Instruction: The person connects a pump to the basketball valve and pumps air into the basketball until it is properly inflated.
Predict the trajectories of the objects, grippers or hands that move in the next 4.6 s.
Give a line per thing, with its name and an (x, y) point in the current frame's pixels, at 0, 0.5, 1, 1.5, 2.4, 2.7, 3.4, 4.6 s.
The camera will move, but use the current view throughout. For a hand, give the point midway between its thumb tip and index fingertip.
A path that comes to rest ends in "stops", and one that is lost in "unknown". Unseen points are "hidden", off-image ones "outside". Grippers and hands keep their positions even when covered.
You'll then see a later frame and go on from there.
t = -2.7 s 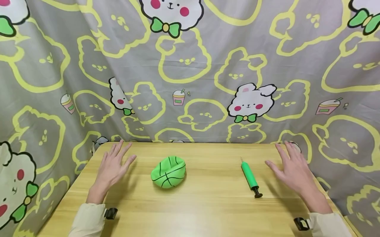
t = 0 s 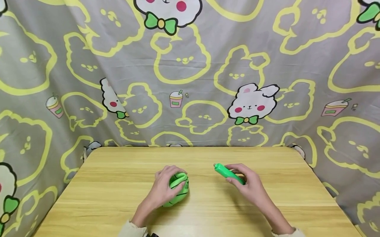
green hand pump with black plunger: (230, 175) (226, 181) (223, 182) (222, 183) (222, 183) (220, 183) (218, 182) (215, 183)
left hand: (186, 181) (189, 183) (190, 184) stops
right hand: (227, 174) (220, 182) (217, 185) (216, 186) (216, 186) (215, 186) (211, 186) (208, 185)

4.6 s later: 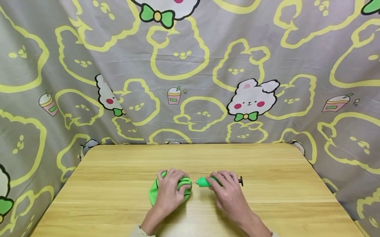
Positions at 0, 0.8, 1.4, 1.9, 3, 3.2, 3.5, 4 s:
green hand pump with black plunger: (215, 182) (216, 184) (214, 183) (212, 182) (213, 181) (212, 182) (210, 182) (206, 181)
right hand: (207, 184) (210, 186) (207, 185) (204, 184) (206, 184) (205, 183) (203, 183) (198, 184)

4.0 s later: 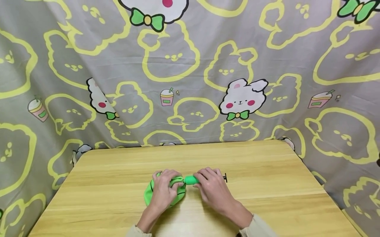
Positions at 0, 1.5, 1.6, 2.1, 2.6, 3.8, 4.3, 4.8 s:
green mini basketball: (165, 189) (152, 169) (152, 169) (152, 169) (147, 169) (142, 172) (146, 171) (147, 171)
green hand pump with black plunger: (201, 180) (186, 177) (186, 178) (186, 179) (180, 173) (173, 169) (179, 174) (180, 176)
left hand: (183, 182) (197, 183) (197, 184) (197, 185) (191, 177) (184, 171) (192, 177) (193, 179)
right hand: (193, 182) (199, 188) (200, 190) (200, 189) (209, 188) (208, 176) (199, 179) (198, 182)

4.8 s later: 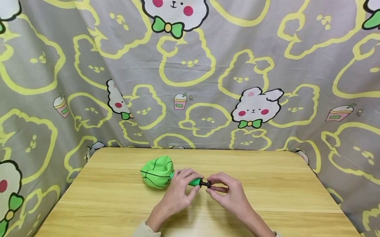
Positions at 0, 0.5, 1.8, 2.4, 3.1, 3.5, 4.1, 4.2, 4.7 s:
green hand pump with black plunger: (190, 180) (192, 181) (190, 180) (190, 180) (182, 173) (183, 174) (186, 176) (187, 177) (191, 180)
left hand: (203, 184) (204, 186) (202, 184) (201, 184) (191, 175) (193, 176) (197, 179) (198, 179) (203, 185)
right hand: (208, 188) (219, 193) (212, 188) (208, 188) (223, 182) (224, 180) (217, 183) (216, 184) (209, 187)

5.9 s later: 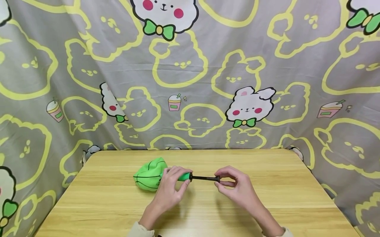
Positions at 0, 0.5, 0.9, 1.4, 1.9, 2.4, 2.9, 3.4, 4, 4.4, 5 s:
green hand pump with black plunger: (181, 176) (179, 175) (181, 177) (185, 180) (187, 181) (186, 179) (183, 177) (182, 178) (184, 180) (186, 182) (183, 179)
left hand: (192, 178) (190, 177) (193, 179) (196, 183) (199, 185) (196, 181) (193, 178) (193, 180) (196, 183) (198, 185) (194, 180)
right hand: (216, 182) (220, 179) (212, 184) (204, 186) (203, 188) (212, 186) (224, 180) (216, 184) (204, 187) (202, 188) (210, 184)

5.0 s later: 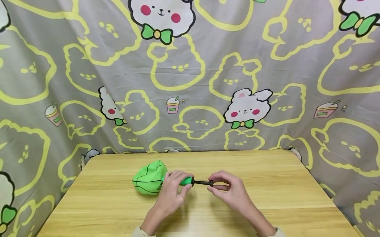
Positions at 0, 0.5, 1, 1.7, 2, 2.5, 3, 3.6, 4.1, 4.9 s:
right hand: (209, 185) (221, 183) (219, 184) (208, 187) (203, 189) (206, 187) (216, 185) (220, 181) (214, 184) (202, 189)

